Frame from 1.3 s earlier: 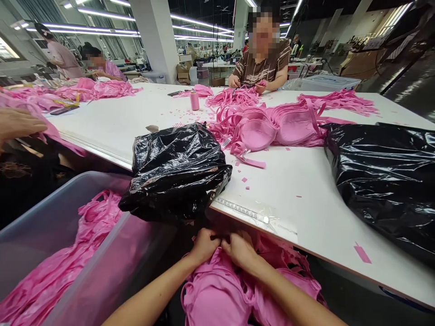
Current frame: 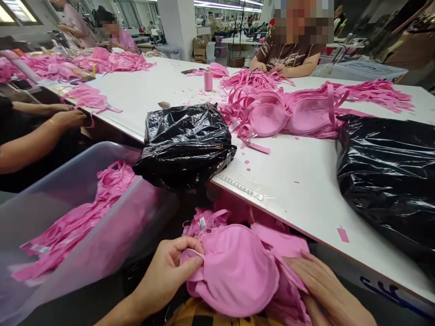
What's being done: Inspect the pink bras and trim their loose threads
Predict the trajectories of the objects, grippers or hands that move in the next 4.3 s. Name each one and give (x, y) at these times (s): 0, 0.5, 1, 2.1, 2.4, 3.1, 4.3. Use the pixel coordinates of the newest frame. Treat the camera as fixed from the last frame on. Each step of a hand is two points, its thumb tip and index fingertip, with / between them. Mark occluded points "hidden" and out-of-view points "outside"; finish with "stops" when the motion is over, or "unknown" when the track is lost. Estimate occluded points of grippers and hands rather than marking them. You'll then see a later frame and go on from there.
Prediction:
pink bra: (241, 270) (231, 276) (217, 290) (219, 293) (217, 288) (229, 271) (230, 289)
left hand: (202, 262)/(204, 264) (200, 264)/(205, 265) (203, 267)/(210, 265) (210, 293)/(215, 289) (206, 279)/(216, 279) (207, 295)/(219, 301) (210, 277)/(212, 282)
right hand: (307, 297)/(289, 273) (269, 308)/(259, 288) (212, 266)/(212, 271) (220, 283)/(214, 288) (217, 295)/(207, 296) (220, 305)/(212, 310) (218, 254)/(216, 260)

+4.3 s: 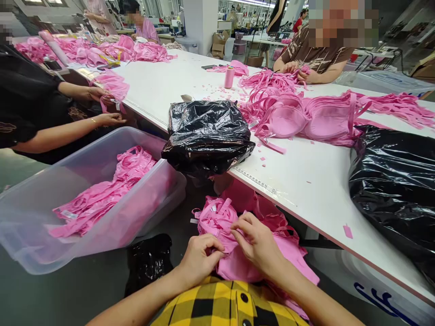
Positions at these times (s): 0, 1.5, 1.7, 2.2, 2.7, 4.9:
pink bra: (241, 261) (251, 238) (254, 239) (263, 241) (255, 263) hidden
left hand: (222, 251)/(225, 255) (239, 253)/(230, 246) (235, 262)/(229, 252) (239, 256)/(234, 254) (238, 253)/(237, 248) unknown
right hand: (233, 232)/(230, 237) (241, 253)/(242, 266) (240, 261)/(237, 273) (239, 262)/(237, 274) (257, 240)/(251, 237) unknown

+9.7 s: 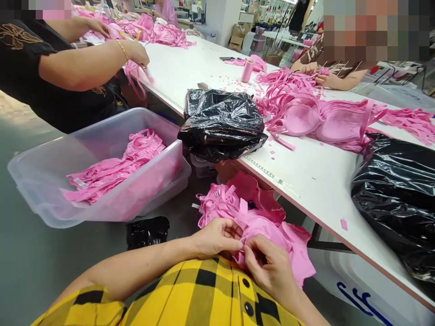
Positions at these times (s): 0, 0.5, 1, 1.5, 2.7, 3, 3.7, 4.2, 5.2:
pink bra: (262, 232) (267, 235) (258, 236) (261, 242) (255, 237) (252, 237) (252, 237) (251, 231) (250, 232)
left hand: (246, 251)/(242, 237) (243, 252)/(241, 236) (237, 237)/(233, 231) (238, 243)/(246, 225) (234, 230)/(238, 225) (233, 232)/(243, 223) (239, 240)/(245, 220) (235, 232)/(238, 224) (236, 222)/(230, 230)
right hand: (248, 246)/(248, 259) (247, 251)/(244, 262) (273, 236)/(275, 215) (276, 236)/(267, 224) (275, 232)/(280, 250) (269, 240)/(272, 253) (268, 235)/(260, 233) (267, 234)/(269, 223) (266, 234)/(274, 248)

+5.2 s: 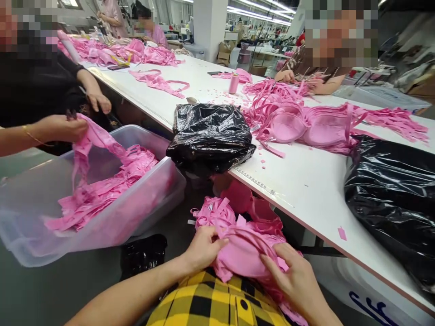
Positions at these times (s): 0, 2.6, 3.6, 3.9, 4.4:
pink bra: (245, 254) (270, 257) stops
oval pink bra pad: hidden (249, 214) (267, 245) (268, 248) (272, 255)
left hand: (231, 242)/(225, 251) (235, 237)/(259, 227) (275, 249)/(265, 234) (266, 251)/(269, 241) (280, 252)/(274, 245)
right hand: (262, 253)/(273, 268) (273, 232)/(251, 217) (274, 265)/(269, 251) (276, 262)/(274, 260) (280, 251)/(271, 233)

